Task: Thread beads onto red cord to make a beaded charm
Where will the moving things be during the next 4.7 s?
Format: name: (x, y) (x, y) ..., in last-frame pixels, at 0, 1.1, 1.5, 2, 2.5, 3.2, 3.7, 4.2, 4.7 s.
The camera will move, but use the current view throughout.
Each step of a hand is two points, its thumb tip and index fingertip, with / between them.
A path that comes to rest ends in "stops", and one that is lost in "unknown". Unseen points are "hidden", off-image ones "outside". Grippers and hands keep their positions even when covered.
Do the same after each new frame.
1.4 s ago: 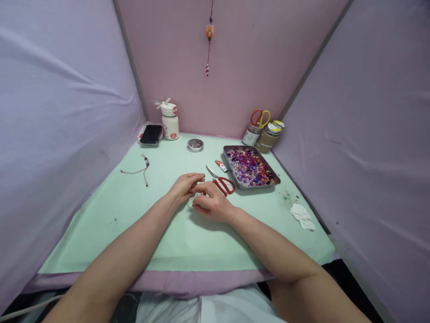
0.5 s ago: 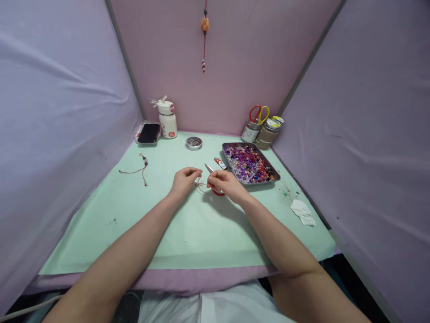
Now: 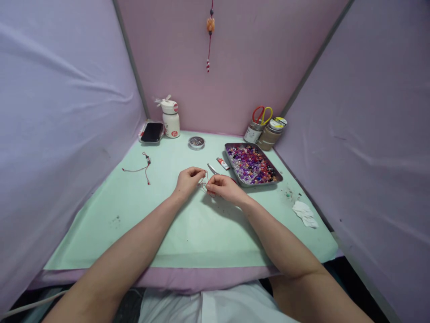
red cord: (205, 181) (210, 178) (211, 182) (215, 190) (212, 178) (210, 180) (209, 180) stops
left hand: (206, 172)/(206, 173) (212, 178)/(213, 180) (214, 180)/(214, 180) (218, 189)/(216, 191) (212, 180)/(212, 181) (212, 176)/(212, 176) (212, 175)/(213, 174) (211, 175)/(212, 175) (208, 172)/(208, 171)
right hand: (205, 186)/(211, 189) (211, 174)/(212, 175) (230, 160)/(231, 162) (251, 150)/(253, 154) (236, 156)/(238, 160) (233, 162)/(235, 157) (216, 171)/(217, 170) (213, 175)/(214, 177) (211, 176)/(213, 178)

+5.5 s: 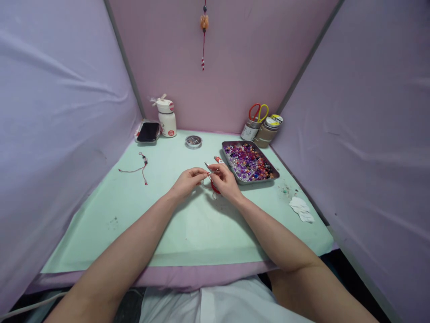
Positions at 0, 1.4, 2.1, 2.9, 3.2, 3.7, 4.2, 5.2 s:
red cord: (207, 179) (207, 179) (207, 177) (205, 172) (204, 168) (201, 162) (196, 157) (193, 175)
left hand: (209, 175)/(209, 175) (208, 172)/(207, 175) (206, 172)/(206, 174) (206, 170)/(204, 174) (199, 166)/(198, 169) (183, 157)/(181, 160) (175, 157)/(175, 159) (182, 167)/(183, 171)
right hand: (211, 173)/(209, 169) (219, 167)/(220, 170) (207, 174)/(208, 177) (208, 173)/(209, 178) (211, 171)/(213, 176) (226, 165)/(224, 169) (238, 157)/(237, 162) (237, 156)/(237, 162)

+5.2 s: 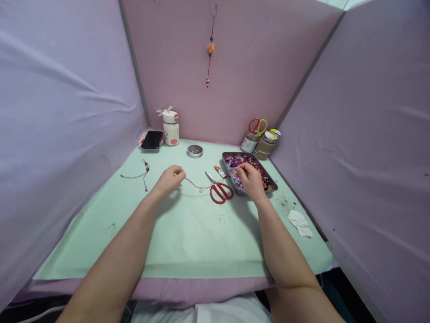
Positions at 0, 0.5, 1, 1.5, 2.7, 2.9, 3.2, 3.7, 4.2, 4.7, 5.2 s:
red cord: (193, 184) (183, 193) (184, 194) (189, 195) (189, 193) stops
left hand: (183, 175)/(184, 179) (210, 179)/(211, 175) (213, 181)/(211, 186) (214, 184)/(213, 185) (209, 182)/(206, 185) (209, 181)/(206, 185) (209, 182)/(207, 187) (209, 182)/(207, 187) (209, 181)/(206, 185) (209, 178)/(206, 181) (209, 183)/(208, 185)
right hand: (237, 168)/(237, 172) (218, 182)/(219, 187) (214, 185)/(215, 189) (221, 177)/(218, 183) (242, 156)/(240, 157) (238, 155)/(235, 156) (234, 157)/(232, 158) (230, 158)/(229, 158) (236, 157)/(234, 155) (217, 181)/(216, 177) (213, 185)/(214, 181)

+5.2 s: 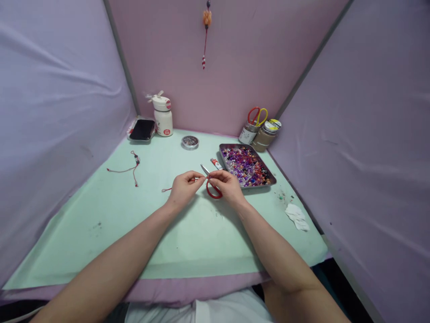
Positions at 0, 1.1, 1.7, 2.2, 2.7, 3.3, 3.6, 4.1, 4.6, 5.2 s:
right hand: (210, 180)/(210, 176) (209, 182)/(211, 179) (214, 177)/(214, 175) (246, 175)/(243, 174) (230, 161)/(229, 162) (227, 172)/(226, 168) (222, 176)/(221, 173) (221, 176)/(221, 173) (223, 173)/(221, 172) (249, 170)/(246, 168)

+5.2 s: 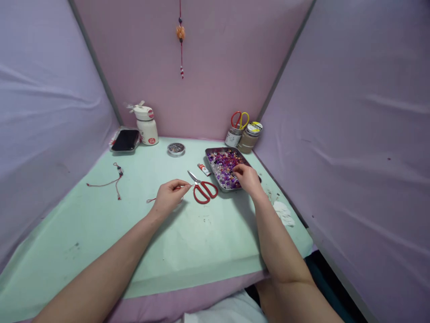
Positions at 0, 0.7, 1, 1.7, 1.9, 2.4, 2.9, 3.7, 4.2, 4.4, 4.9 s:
red cord: (168, 196) (169, 196) (169, 195) (171, 195) (171, 196) (172, 196) (172, 197) (173, 196) (173, 197) (173, 197) (176, 200)
left hand: (192, 185)/(190, 188) (192, 186)/(190, 189) (192, 185)/(190, 189) (193, 187)/(192, 190) (193, 188)/(192, 191) (195, 191)/(193, 195) (195, 192)/(194, 195) (195, 191)/(194, 194) (194, 191)/(194, 195) (195, 192)/(194, 196) (195, 185)/(198, 190)
right hand: (234, 172)/(231, 171) (222, 175)/(220, 177) (221, 171)/(218, 171) (200, 191)/(201, 187) (199, 192)/(200, 188) stops

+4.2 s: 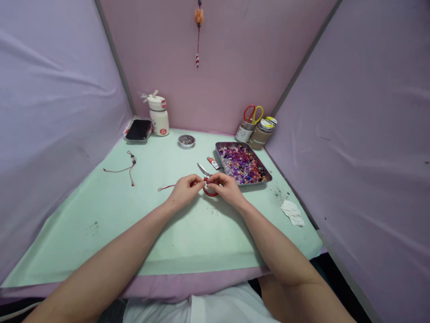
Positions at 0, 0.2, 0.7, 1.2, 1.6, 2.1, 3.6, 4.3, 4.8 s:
red cord: (183, 187) (183, 187) (187, 190) (188, 191) (188, 191) (190, 190) (190, 193) (196, 193) (197, 194)
small purple bead: (206, 180) (206, 181) (206, 179) (205, 180) (206, 179) (204, 176) (206, 180) (196, 168) (198, 169)
left hand: (204, 183)/(203, 187) (205, 183)/(204, 187) (205, 176)/(208, 182) (208, 183)/(206, 185) (205, 182)/(205, 182) (203, 176)/(205, 177) (209, 184)/(207, 187) (196, 172)/(196, 172) (199, 174)/(199, 174)

